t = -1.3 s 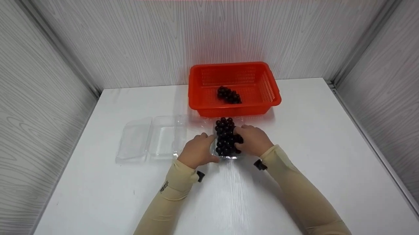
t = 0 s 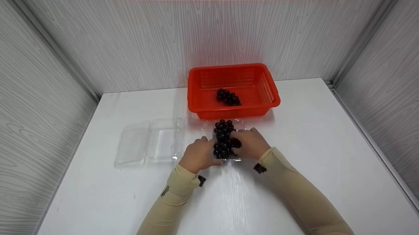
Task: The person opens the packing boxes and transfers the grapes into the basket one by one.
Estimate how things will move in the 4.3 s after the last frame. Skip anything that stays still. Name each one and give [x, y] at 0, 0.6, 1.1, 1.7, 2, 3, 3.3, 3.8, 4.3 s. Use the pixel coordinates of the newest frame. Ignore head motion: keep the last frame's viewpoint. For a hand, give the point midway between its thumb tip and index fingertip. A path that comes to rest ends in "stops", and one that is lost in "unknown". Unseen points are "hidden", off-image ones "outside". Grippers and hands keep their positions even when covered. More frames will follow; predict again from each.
large bunch of dark grapes: [225, 139] [226, 138] [227, 136] [228, 131] [228, 130] [231, 118] [235, 113] [238, 107] [241, 104]
right hand: [229, 144] [230, 141] [231, 137] [233, 133] [233, 131] [237, 121] [240, 117] [244, 114] [246, 110]

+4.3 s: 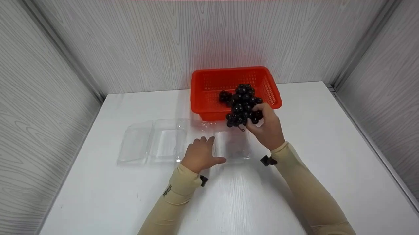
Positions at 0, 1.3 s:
large bunch of dark grapes: [244, 106] [246, 90]
right hand: [248, 112] [249, 92]

